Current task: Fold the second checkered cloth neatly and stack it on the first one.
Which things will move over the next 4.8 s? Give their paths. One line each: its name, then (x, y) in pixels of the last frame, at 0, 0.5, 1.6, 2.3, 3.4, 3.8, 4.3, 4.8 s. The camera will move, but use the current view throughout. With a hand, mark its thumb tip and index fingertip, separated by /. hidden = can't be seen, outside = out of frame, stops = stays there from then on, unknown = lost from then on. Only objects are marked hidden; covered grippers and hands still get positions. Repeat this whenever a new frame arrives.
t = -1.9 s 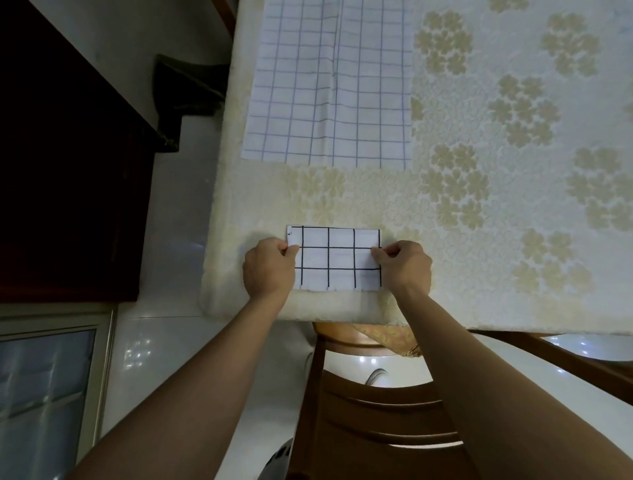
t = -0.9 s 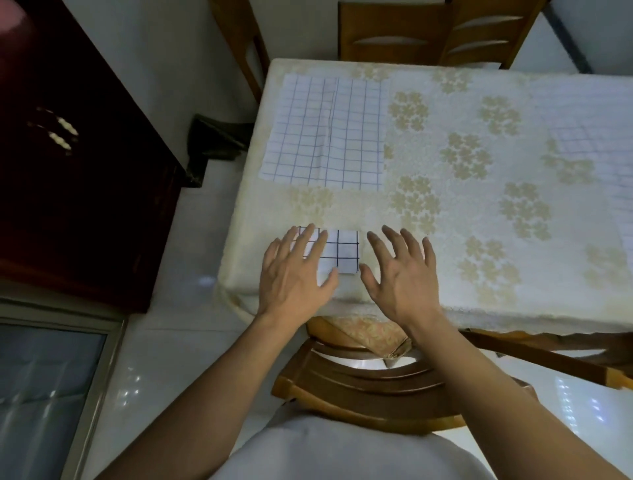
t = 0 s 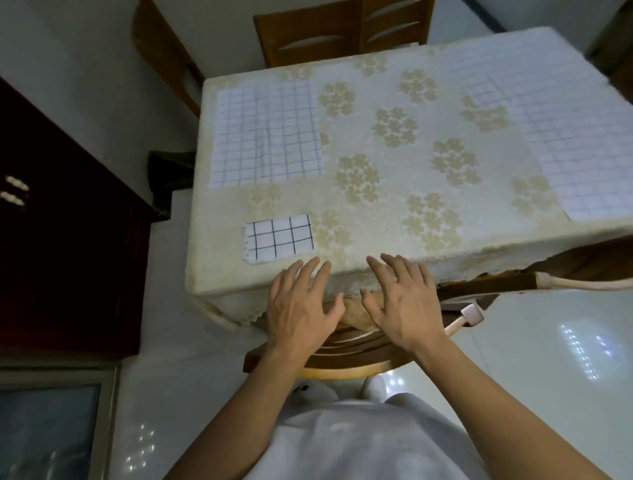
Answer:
left hand: (337, 293)/(323, 265) (369, 312)/(365, 279) outside outside outside outside outside outside
right hand: (365, 289)/(374, 262) (407, 326)/(428, 304) outside outside outside outside outside outside

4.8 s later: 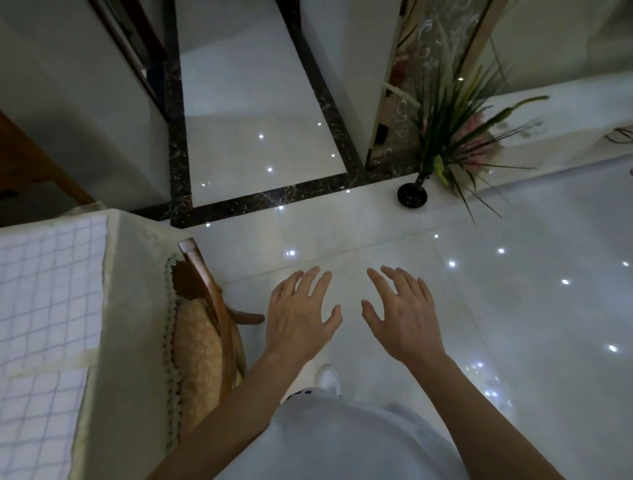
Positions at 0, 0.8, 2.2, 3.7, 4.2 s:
white checkered cloth: (47, 295) (47, 295) (47, 295) (22, 299) (9, 284)
left hand: (336, 307)/(323, 275) (308, 157)/(289, 145) (73, 232)/(43, 246) (102, 295)/(74, 284) (86, 278)/(49, 273)
right hand: (365, 303)/(375, 273) (326, 149)/(324, 132) (89, 199)/(65, 200) (103, 227)/(85, 247) (79, 205)/(47, 221)

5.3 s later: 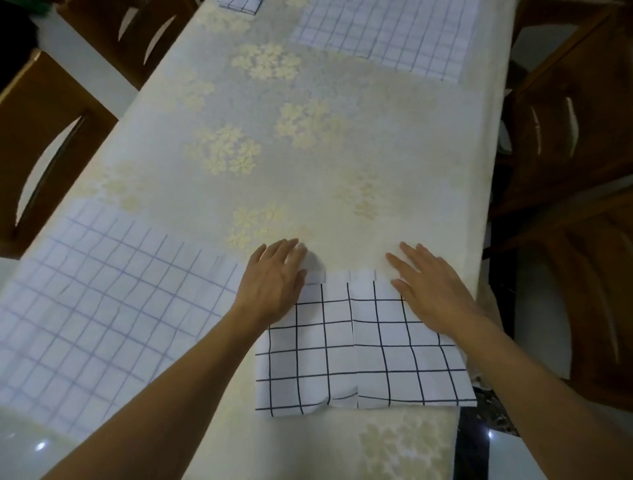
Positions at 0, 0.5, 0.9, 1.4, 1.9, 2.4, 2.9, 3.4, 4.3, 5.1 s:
white checkered cloth: (358, 341) (352, 342) (353, 337) (354, 339) (356, 348) (354, 345) (356, 339) (358, 342) (370, 356) (344, 348)
left hand: (301, 271)/(300, 249) (325, 344)/(309, 303) (322, 335)/(309, 296) (326, 351)/(314, 310) (352, 380)/(338, 336) (347, 340)/(335, 299) (327, 325)/(312, 284) (331, 323)/(317, 281) (279, 374)/(259, 369) (272, 357)/(253, 358)
right hand: (398, 280)/(392, 253) (386, 338)/(394, 301) (386, 329)/(395, 294) (372, 341)/(387, 302) (356, 369)/(372, 328) (373, 327)/(391, 290) (409, 312)/(432, 278) (395, 328)/(412, 288) (286, 329)/(264, 327) (267, 336)/(256, 333)

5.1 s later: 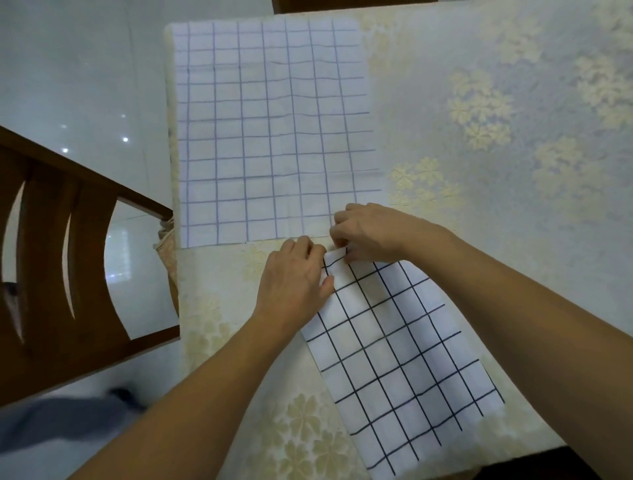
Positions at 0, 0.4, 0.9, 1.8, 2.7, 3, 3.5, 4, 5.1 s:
white checkered cloth: (391, 341) (386, 326) (403, 356) (396, 359) (389, 349) (395, 356) (391, 354) (395, 352) (421, 363)
left hand: (329, 272)/(317, 256) (312, 258)/(324, 248) (362, 392)/(405, 380) (385, 372)/(392, 324) (382, 375)/(379, 318) (375, 376)/(388, 319) (379, 373)/(400, 323) (429, 318)/(459, 313) (458, 323)/(461, 325)
right hand: (342, 256)/(338, 245) (370, 223)/(359, 226) (466, 354)/(426, 333) (426, 352)/(425, 317) (406, 358)/(439, 315) (404, 341)/(439, 308) (424, 347)/(464, 318) (453, 352)/(471, 337) (468, 345)/(459, 335)

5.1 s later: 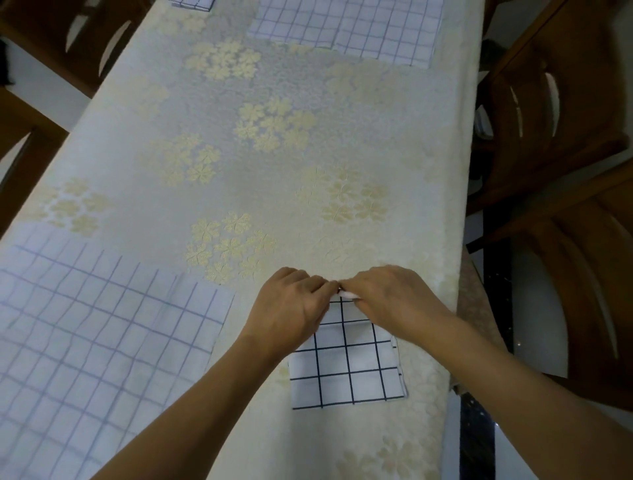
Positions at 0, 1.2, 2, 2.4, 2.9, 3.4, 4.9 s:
white checkered cloth: (345, 341) (350, 378) (350, 375) (350, 379) (350, 377) (354, 380) outside
left hand: (325, 292)/(330, 288) (347, 380)/(343, 335) (344, 381)/(327, 334) (318, 378)/(296, 337) (294, 375)/(285, 372) (298, 370)/(295, 377) outside
right hand: (347, 292)/(340, 290) (349, 387)/(357, 340) (346, 377)/(361, 328) (369, 378)/(391, 326) (393, 364)/(406, 370) (387, 363)/(391, 381) outside

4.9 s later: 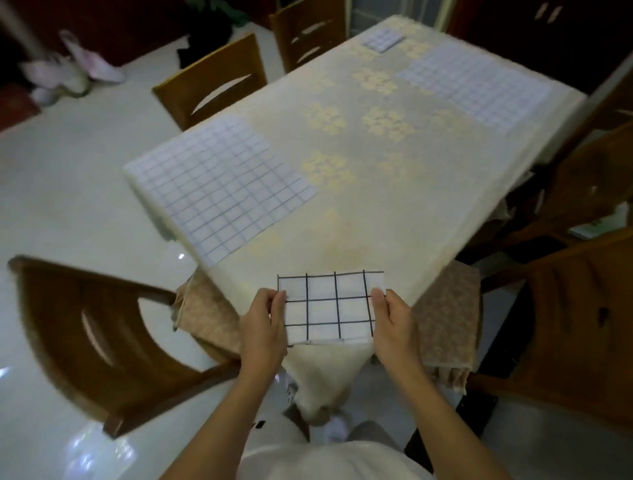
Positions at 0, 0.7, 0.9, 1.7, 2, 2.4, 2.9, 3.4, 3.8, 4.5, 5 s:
white checkered cloth: (331, 308) (129, 430) (55, 448) outside outside outside outside outside outside (77, 34) (129, 15)
left hand: (281, 293)/(286, 306) (41, 478)/(58, 478) outside outside outside outside outside outside outside (60, 23)/(57, 29) (116, 1)/(113, 8)
right hand: (374, 292)/(379, 319) (175, 367)/(176, 392) (101, 383)/(97, 407) outside outside outside outside outside outside (99, 32)/(95, 46) (148, 17)/(141, 26)

